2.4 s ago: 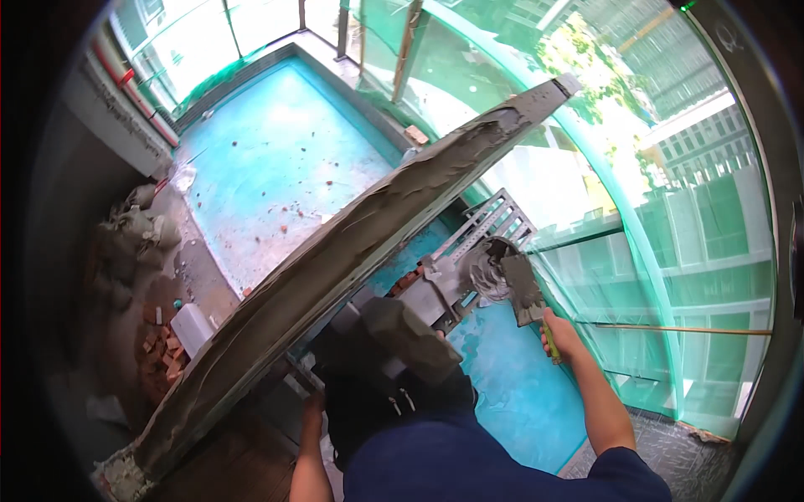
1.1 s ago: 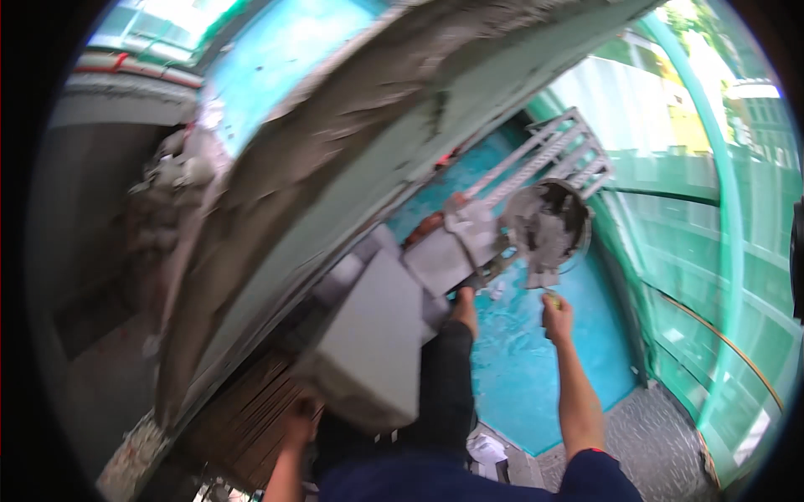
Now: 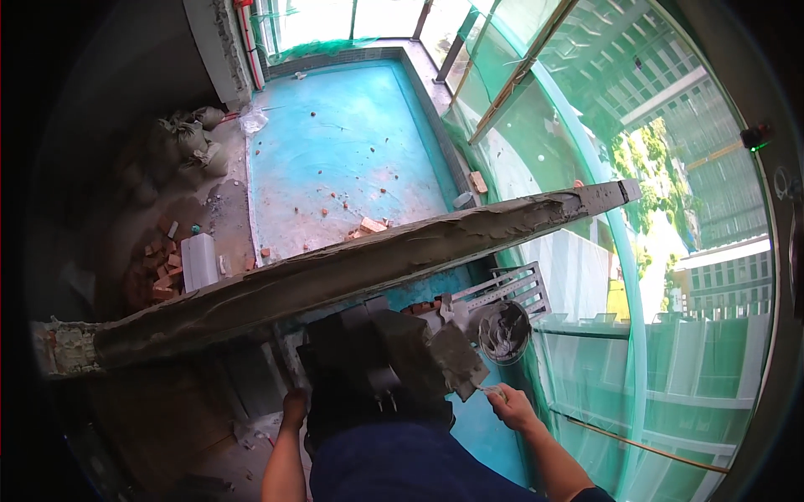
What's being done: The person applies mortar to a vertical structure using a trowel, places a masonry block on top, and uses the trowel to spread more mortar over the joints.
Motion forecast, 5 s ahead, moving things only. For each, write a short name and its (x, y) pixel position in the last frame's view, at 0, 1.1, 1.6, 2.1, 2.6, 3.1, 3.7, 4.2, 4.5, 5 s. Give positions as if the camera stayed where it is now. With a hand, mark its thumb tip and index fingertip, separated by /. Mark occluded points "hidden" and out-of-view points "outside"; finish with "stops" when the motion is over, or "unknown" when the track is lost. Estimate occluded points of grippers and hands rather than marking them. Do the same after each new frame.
trowel with yellow-green handle: (465, 368) (467, 312) (455, 328) (454, 380) (455, 410) (435, 417) (430, 401) (436, 392) (444, 373) (510, 358)
large grey masonry block: (412, 351) (412, 351) (412, 351) (412, 351) (412, 351) (412, 357) (404, 349) (409, 351) (406, 348) (393, 359)
left hand: (304, 394)/(306, 398) (305, 406)/(309, 408) (305, 407)/(310, 410) (303, 401)/(304, 405) (344, 350)/(344, 337) (382, 346)/(395, 327) (363, 342)/(377, 327) (340, 343)/(354, 328) (361, 349)/(372, 331) (349, 349)/(355, 338)
right hand: (489, 394)/(492, 400) (482, 334)/(501, 329) (474, 344)/(490, 343) (486, 385)/(500, 399) (482, 425)/(494, 438) (442, 450)/(449, 452) (417, 432)/(434, 433) (430, 424)/(433, 427) (466, 390)/(463, 408) (518, 371)/(511, 379)

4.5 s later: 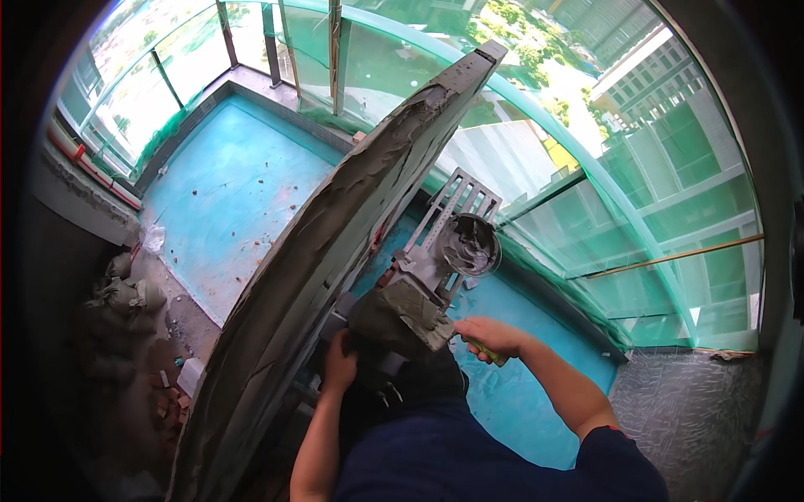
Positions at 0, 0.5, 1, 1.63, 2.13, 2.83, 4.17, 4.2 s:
trowel with yellow-green handle: (430, 323) (487, 270) (469, 251) stops
large grey masonry block: (391, 323) (394, 326) (385, 335) (398, 301) (407, 299) (408, 291) hidden hidden
left hand: (353, 352)/(350, 331) (344, 360)/(341, 347) (339, 342)/(344, 338) (390, 290)/(395, 279) (385, 290)/(394, 283) (391, 286)/(397, 283) (196, 480)/(188, 457) (194, 483)/(190, 462)
right hand: (458, 325)/(469, 341) (502, 272)/(502, 283) (431, 331)/(428, 352) (404, 323)/(389, 310) (409, 326)/(404, 309) (414, 311)/(411, 286) unknown

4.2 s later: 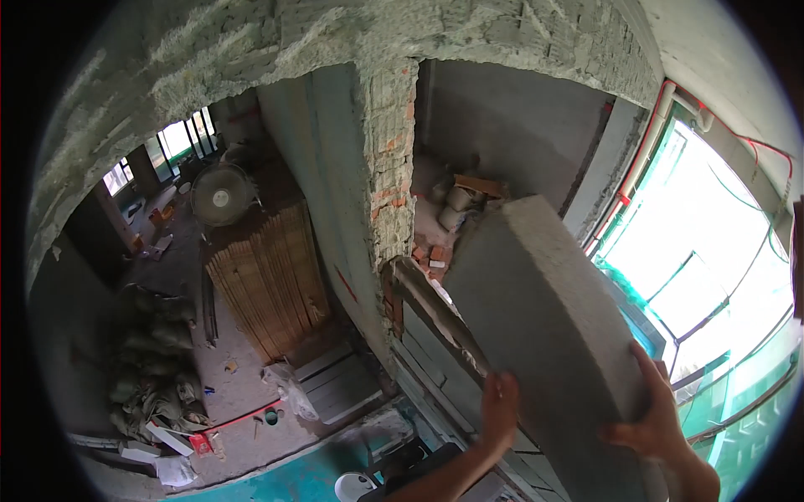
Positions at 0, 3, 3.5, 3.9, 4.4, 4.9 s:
large grey masonry block: (549, 336) (479, 339) (480, 344) (475, 339) (469, 324) (469, 324)
left hand: (505, 377)/(511, 375) (505, 325)/(504, 288) (504, 319)/(500, 287) (504, 316)/(503, 286) (402, 348)/(403, 343) (320, 443)/(320, 437)
right hand: (605, 431)/(636, 347) (544, 435)/(596, 379) (536, 422)/(591, 380) (531, 423)/(589, 382) outside outside

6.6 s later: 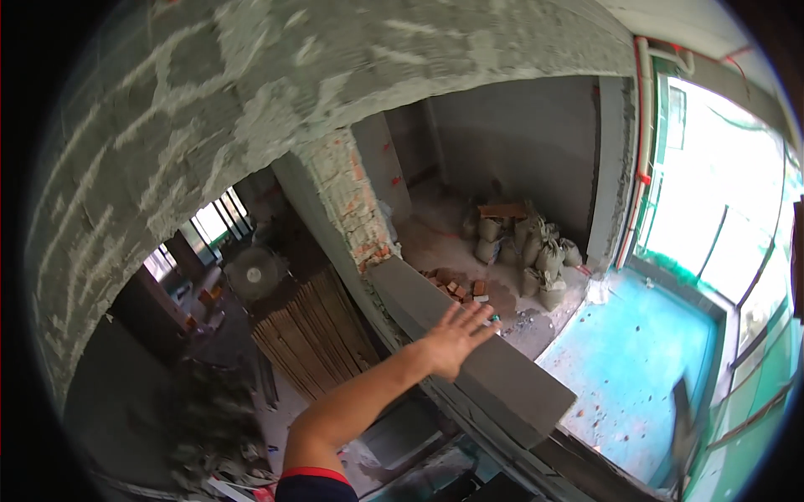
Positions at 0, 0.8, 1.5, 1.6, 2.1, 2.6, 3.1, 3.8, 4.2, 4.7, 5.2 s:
metal bricklaying cleaver: hidden (426, 282) (436, 278) (432, 290) (430, 277) (434, 289) (423, 245) (398, 285) (394, 269) (383, 282) (692, 379)
left hand: (452, 371)/(497, 322) (471, 374)/(495, 336) stops

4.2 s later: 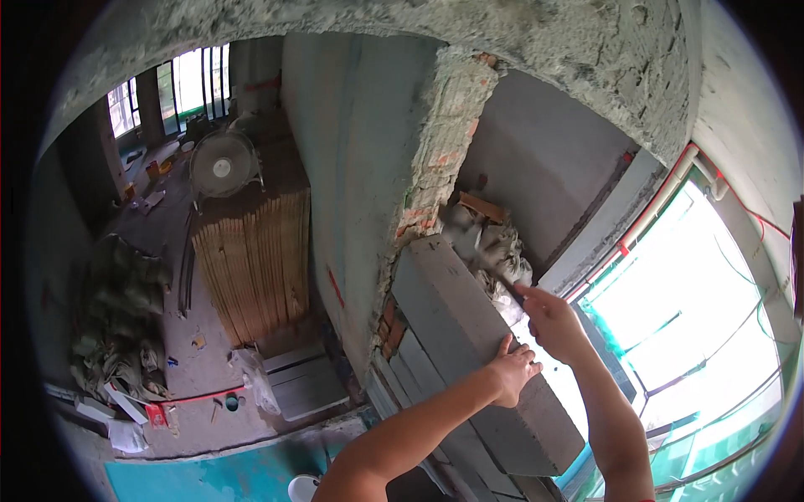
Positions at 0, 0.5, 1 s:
large grey masonry block: (480, 353) (478, 361) (505, 376)
metal bricklaying cleaver: (484, 261) (464, 269) (671, 457)
left hand: (507, 391)/(538, 361) (505, 395)/(540, 367) (493, 381)/(529, 362)
right hand: (527, 305)/(517, 292) (519, 317)/(511, 307) outside

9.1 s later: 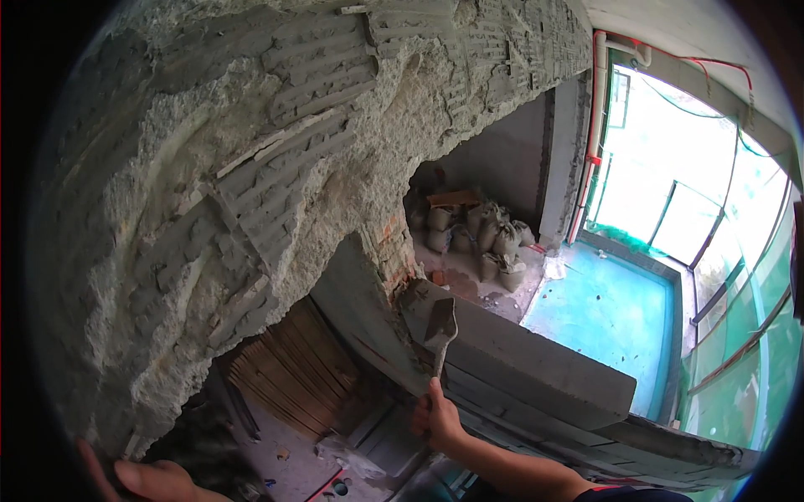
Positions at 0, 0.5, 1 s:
metal bricklaying cleaver: (441, 336) (459, 331) (630, 433)
right hand: (434, 376)/(428, 404) (463, 370)/(462, 393) (622, 485)/outside

